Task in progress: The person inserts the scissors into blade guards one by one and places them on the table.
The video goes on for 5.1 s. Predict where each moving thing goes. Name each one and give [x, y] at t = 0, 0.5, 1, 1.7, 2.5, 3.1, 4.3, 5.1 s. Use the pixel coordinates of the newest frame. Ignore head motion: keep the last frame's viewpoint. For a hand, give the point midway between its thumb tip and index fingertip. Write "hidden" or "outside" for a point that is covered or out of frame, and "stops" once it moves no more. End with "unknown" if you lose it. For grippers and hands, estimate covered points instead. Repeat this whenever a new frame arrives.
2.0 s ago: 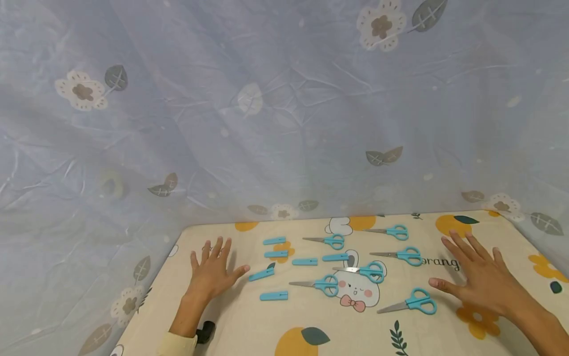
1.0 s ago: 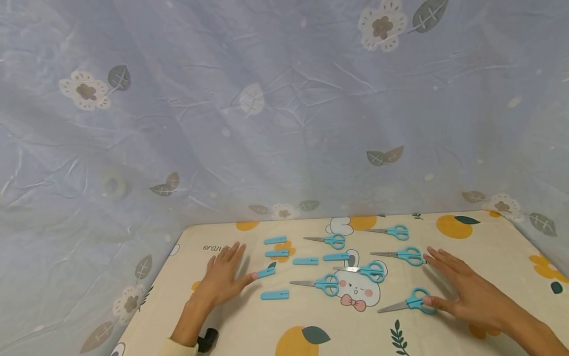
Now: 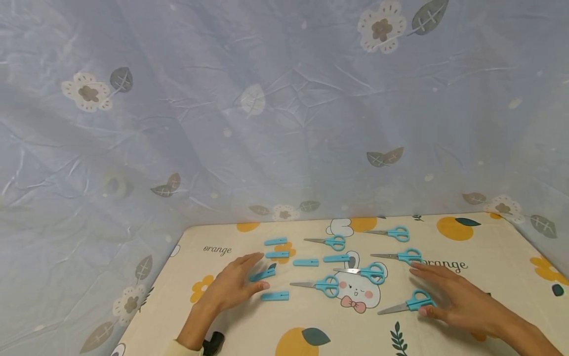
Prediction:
blue-handled scissors: [410, 305] [410, 305] [410, 305] [410, 305] [412, 307] [414, 307] [408, 295] [399, 296]
blue blade guard: [276, 297] [276, 297] [276, 297] [276, 297] [279, 298] [279, 297] [285, 289] [298, 288]
left hand: [266, 268] [273, 273] [277, 281] [281, 291] [280, 298] [279, 297] [284, 287] [295, 286]
right hand: [409, 290] [408, 296] [408, 303] [411, 306] [412, 309] [416, 309] [409, 293] [400, 292]

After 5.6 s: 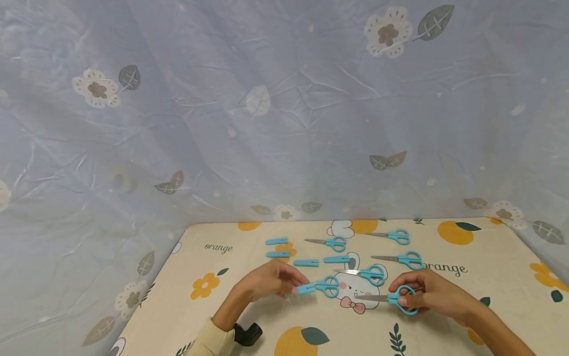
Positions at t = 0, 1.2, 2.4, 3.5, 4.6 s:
blue-handled scissors: [391, 298] [382, 300] [372, 302] [364, 305] [361, 305]
blue blade guard: [304, 289] [316, 293] [327, 300] [333, 304] [335, 305]
left hand: [301, 287] [312, 291] [323, 297] [329, 300] [332, 301]
right hand: [392, 294] [381, 296] [374, 297] [365, 300] [362, 302]

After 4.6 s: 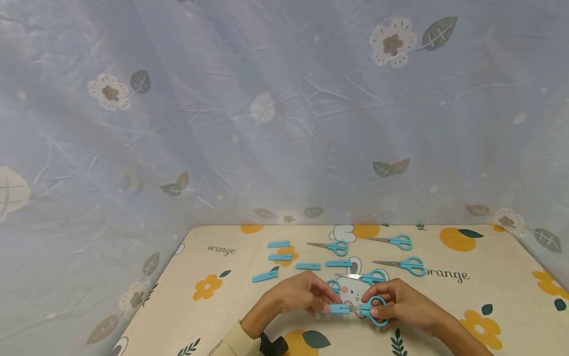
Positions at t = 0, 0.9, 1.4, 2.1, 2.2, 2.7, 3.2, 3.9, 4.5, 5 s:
blue blade guard: [337, 309] [340, 308] [339, 306] [341, 309] [342, 309] [344, 309] [345, 309] [346, 310] [347, 312] [351, 314]
left hand: [334, 304] [335, 305] [335, 302] [338, 306] [338, 307] [340, 306] [341, 306] [342, 308] [345, 310] [348, 311]

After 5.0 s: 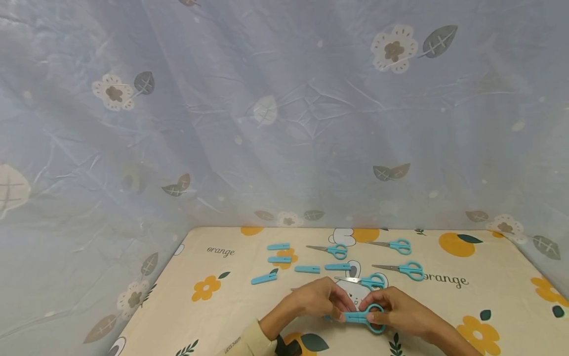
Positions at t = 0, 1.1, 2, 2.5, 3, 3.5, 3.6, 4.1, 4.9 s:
blue blade guard: [349, 317] [348, 327] [343, 327] stops
left hand: [347, 315] [344, 323] [333, 314] [331, 311] [326, 304] [320, 295] [318, 293] [302, 283] [277, 272]
right hand: [361, 312] [378, 313] [381, 310] [381, 308] [382, 305] [380, 301] [379, 298] [378, 291] [374, 285]

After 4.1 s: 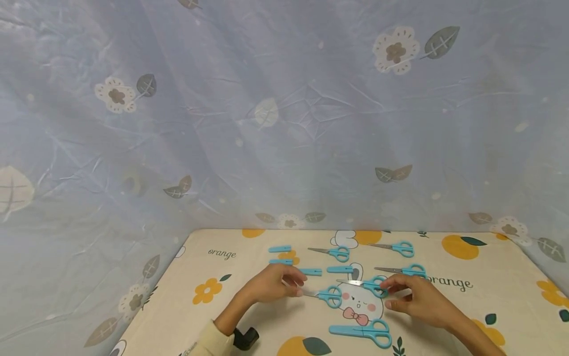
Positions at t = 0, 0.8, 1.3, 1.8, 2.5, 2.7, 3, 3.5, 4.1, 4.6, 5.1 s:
blue-handled scissors: [365, 284] [365, 284] [365, 284] [365, 284] [367, 285] [368, 286] [369, 286] [371, 285] [379, 282] [386, 291] [385, 300]
blue blade guard: [267, 281] [267, 281] [267, 281] [267, 281] [269, 281] [269, 283] [270, 283] [270, 286] [272, 284] [289, 281] [304, 286]
left hand: [304, 286] [279, 275] [270, 269] [271, 271] [269, 279] [269, 282] [268, 283] [267, 285] [269, 283] [285, 277] [300, 282]
right hand: [381, 294] [377, 288] [375, 284] [372, 283] [371, 289] [371, 288] [374, 290] [377, 285] [387, 278] [392, 285] [390, 295]

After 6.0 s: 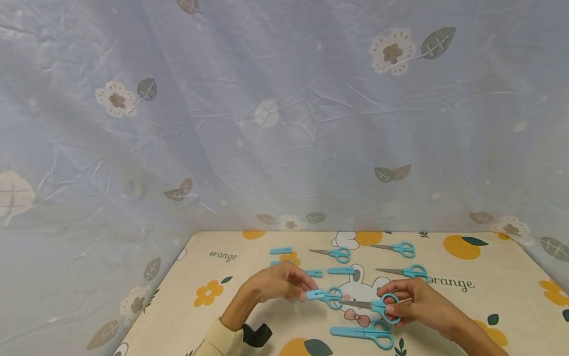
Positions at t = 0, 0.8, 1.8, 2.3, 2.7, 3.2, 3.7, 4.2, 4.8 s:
blue-handled scissors: [375, 306] [373, 305] [371, 300] [368, 305] [366, 307] [364, 308] stops
blue blade guard: [314, 295] [317, 298] [323, 296] [328, 301] [329, 303] [333, 306] [337, 310] stops
left hand: [309, 293] [313, 296] [319, 295] [322, 298] [325, 301] [328, 304] [332, 306] stops
right hand: [379, 300] [377, 298] [376, 292] [371, 297] [370, 299] [367, 301] [364, 302] stops

